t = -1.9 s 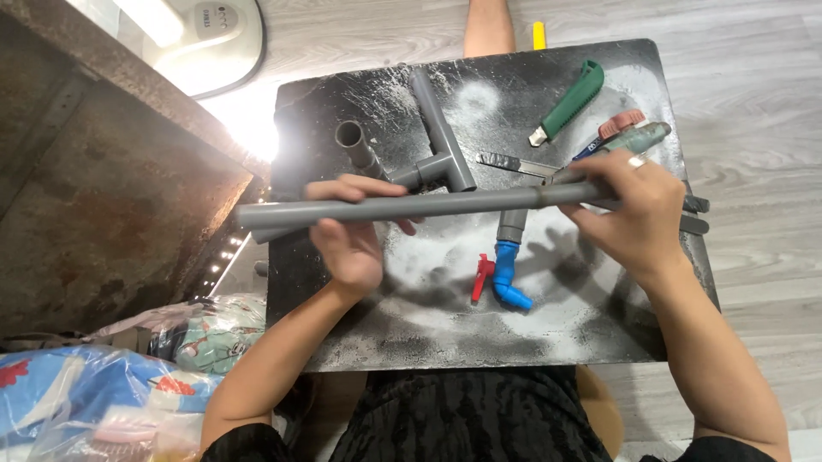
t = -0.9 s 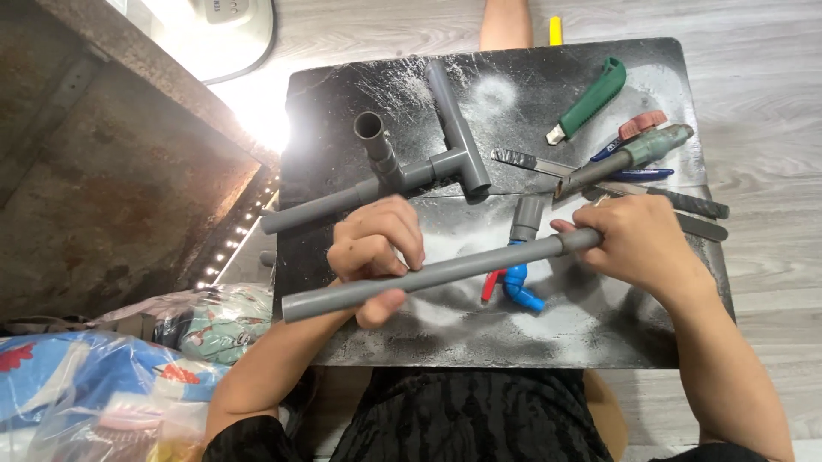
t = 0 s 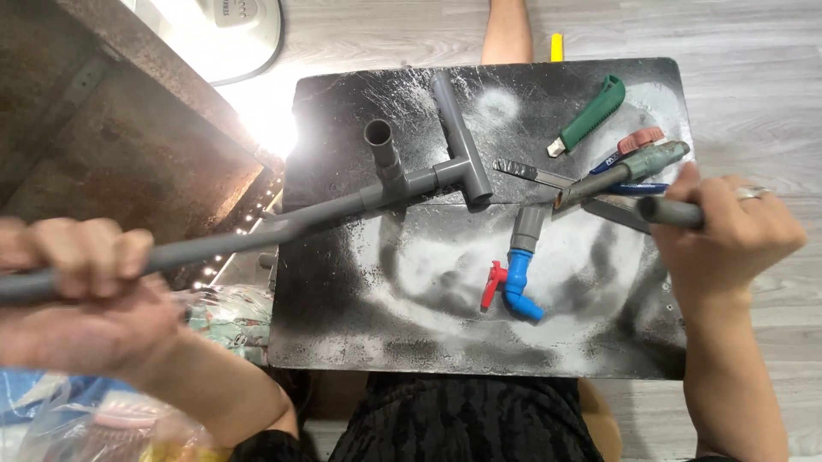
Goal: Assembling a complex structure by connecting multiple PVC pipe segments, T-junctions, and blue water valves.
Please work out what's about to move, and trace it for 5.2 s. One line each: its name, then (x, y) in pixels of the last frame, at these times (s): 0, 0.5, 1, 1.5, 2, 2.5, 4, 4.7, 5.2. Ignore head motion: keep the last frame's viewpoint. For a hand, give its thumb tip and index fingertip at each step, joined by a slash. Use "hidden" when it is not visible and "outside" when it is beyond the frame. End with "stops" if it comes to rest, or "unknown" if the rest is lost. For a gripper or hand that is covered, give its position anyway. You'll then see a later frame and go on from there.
short gray PVC pipe: (694, 216) (638, 217) (615, 216) (579, 202) (572, 200) (565, 193) (521, 222) (501, 227) (499, 230)
left hand: outside/(30, 276) (289, 257)/(283, 246) (291, 252)/(291, 246) (332, 246)/(328, 190) (363, 231)/(355, 159) (457, 252)/(439, 238) (483, 191)/(498, 169) (476, 193)/(499, 176) (474, 193)/(499, 175)
right hand: (699, 165)/(696, 221) (636, 174)/(648, 221) (601, 217)/(618, 201) (581, 214)/(574, 178) (575, 228)/(563, 178) (568, 216)/(572, 176) (544, 245)/(542, 249) (509, 269)/(506, 267) (496, 282)/(489, 263)

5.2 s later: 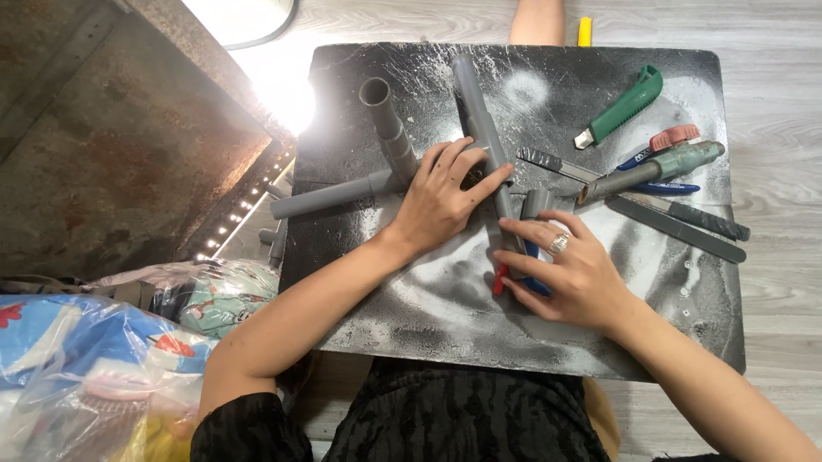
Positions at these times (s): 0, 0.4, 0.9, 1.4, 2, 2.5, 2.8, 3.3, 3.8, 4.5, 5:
short gray PVC pipe: (509, 222) (507, 220) (500, 223) (500, 222) (506, 218) (504, 214) (507, 217) (506, 253) (489, 206) (489, 199) (473, 207)
blue tap with red handle and gray adapter: (532, 255) (532, 255) (532, 255) (532, 255) (544, 278) (558, 287) (556, 290) (578, 319) (590, 215) (644, 196) (595, 207)
left hand: (485, 182)/(512, 164) (488, 187)/(505, 162) (481, 185)/(497, 161) (482, 185)/(502, 163) (492, 184)/(505, 182) (478, 185)/(498, 168) (504, 240)/(524, 211) (520, 267)/(525, 250) (502, 214)/(506, 188) (501, 203)/(511, 183) (501, 212)/(505, 194)
right hand: (503, 275)/(496, 256) (511, 272)/(500, 234) (510, 272)/(506, 240) (508, 275)/(503, 242) (507, 282)/(508, 233) (530, 319)/(557, 277) (532, 349)/(550, 282) (576, 345)/(550, 305) (569, 236)/(601, 182) (648, 208)/(683, 163) (608, 225)/(609, 190)

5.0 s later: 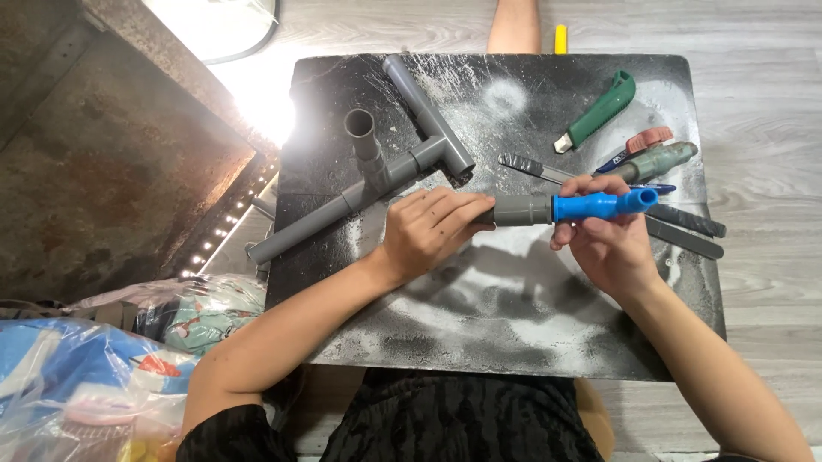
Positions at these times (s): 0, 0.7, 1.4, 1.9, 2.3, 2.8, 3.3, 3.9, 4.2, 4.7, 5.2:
blue tap with red handle and gray adapter: (579, 207) (558, 209) (616, 183) (602, 198) (597, 201) (578, 209) (651, 154) (585, 195) (561, 210) (594, 216) (601, 211)
left hand: (487, 215)/(490, 198) (487, 220)/(489, 194) (482, 214)/(484, 187) (488, 212)/(502, 182) (482, 214)/(489, 183) (485, 218)/(494, 195) (470, 202)/(469, 178) (475, 210)/(476, 170) (494, 219)/(507, 190) (478, 218)/(497, 183) (481, 217)/(497, 188)
right hand: (593, 224)/(593, 189) (543, 224)/(570, 191) (657, 176)/(625, 165) (637, 195)/(613, 180) (630, 198)/(610, 183) (608, 208)/(591, 188) (667, 169)/(675, 141) (642, 189)/(599, 176) (627, 190)/(570, 187) (687, 186)/(613, 206) (678, 180)/(613, 200)

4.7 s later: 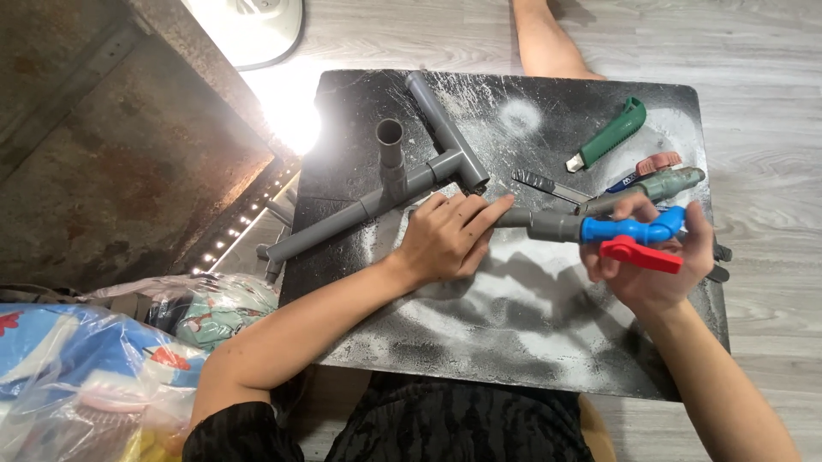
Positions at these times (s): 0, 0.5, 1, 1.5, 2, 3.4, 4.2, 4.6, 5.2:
short gray PVC pipe: (480, 217) (474, 220) (474, 224) (444, 227) (438, 227) (422, 225) (425, 228) (415, 224) (431, 226)
blue tap with red handle and gray adapter: (605, 231) (611, 226) (610, 225) (581, 237) (535, 248) (523, 220) (532, 248) (516, 242) (537, 216)
left hand: (488, 228)/(508, 195) (491, 227)/(508, 199) (495, 233)/(511, 202) (505, 240)/(503, 204) (505, 261)/(506, 202) (489, 232)/(471, 211) (492, 258)/(479, 223) (481, 226)/(461, 218) (504, 242)/(483, 213)
right hand: (698, 205)/(624, 222) (689, 199)/(624, 216) (693, 201)/(629, 215) (658, 208)/(596, 226) (606, 222)/(543, 235) (555, 255)/(566, 256) (570, 235)/(555, 227) (557, 227)/(549, 261) (563, 233)/(558, 207)

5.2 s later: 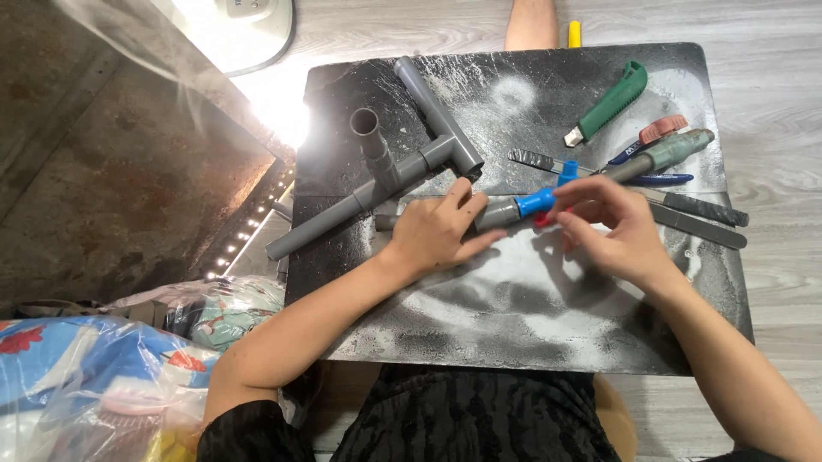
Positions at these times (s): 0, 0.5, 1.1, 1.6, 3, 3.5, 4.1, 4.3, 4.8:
short gray PVC pipe: (426, 221) (428, 218) (418, 221) (419, 227) (408, 217) (408, 219) stops
blue tap with red handle and gray adapter: (533, 204) (538, 213) (522, 228) (519, 249) (511, 238) (506, 220) (501, 200) (501, 205) (507, 227)
left hand: (501, 232)/(479, 204) (486, 214)/(475, 200) (493, 233)/(476, 205) (495, 248)/(480, 224) (483, 231)/(455, 220) (476, 227)/(456, 209) (469, 217)/(467, 189) (466, 210)/(464, 192) (485, 247)/(468, 211)
right hand: (561, 219)/(554, 193) (597, 199)/(588, 196) (580, 222)/(563, 209) (560, 36)/(563, 0) (540, 84)/(522, 42) (537, 226)/(521, 199) (572, 203)/(584, 142) (553, 210)/(550, 181) (553, 228)/(551, 203)

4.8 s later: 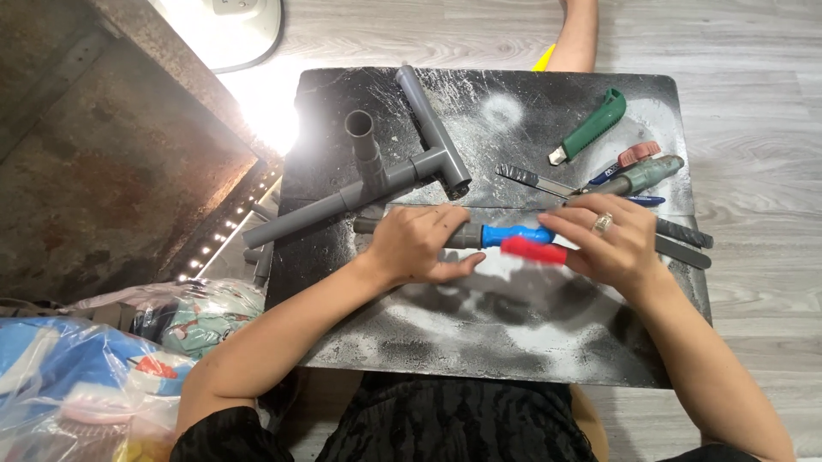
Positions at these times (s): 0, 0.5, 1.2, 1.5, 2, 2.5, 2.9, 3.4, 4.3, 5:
blue tap with red handle and gray adapter: (502, 236) (499, 222) (501, 256) (506, 225) (494, 228) (500, 235) (490, 226) (503, 234) (498, 224) (500, 236)
left hand: (479, 255)/(464, 219) (471, 233)/(463, 207) (480, 270)/(471, 231) (475, 231)/(462, 207) (460, 226)/(464, 214) (467, 249)/(475, 214) (452, 215)/(461, 207) (482, 249)/(476, 219) (468, 229)/(465, 213) (459, 213)/(465, 214)
right hand: (547, 238)/(545, 213) (567, 229)/(559, 197) (537, 258)/(533, 227) (563, 234)/(574, 260) (546, 226)/(526, 238) (532, 234)/(537, 213) (554, 238)/(550, 229) (548, 224)/(548, 258) (548, 235)/(546, 216) (543, 260)/(548, 234)

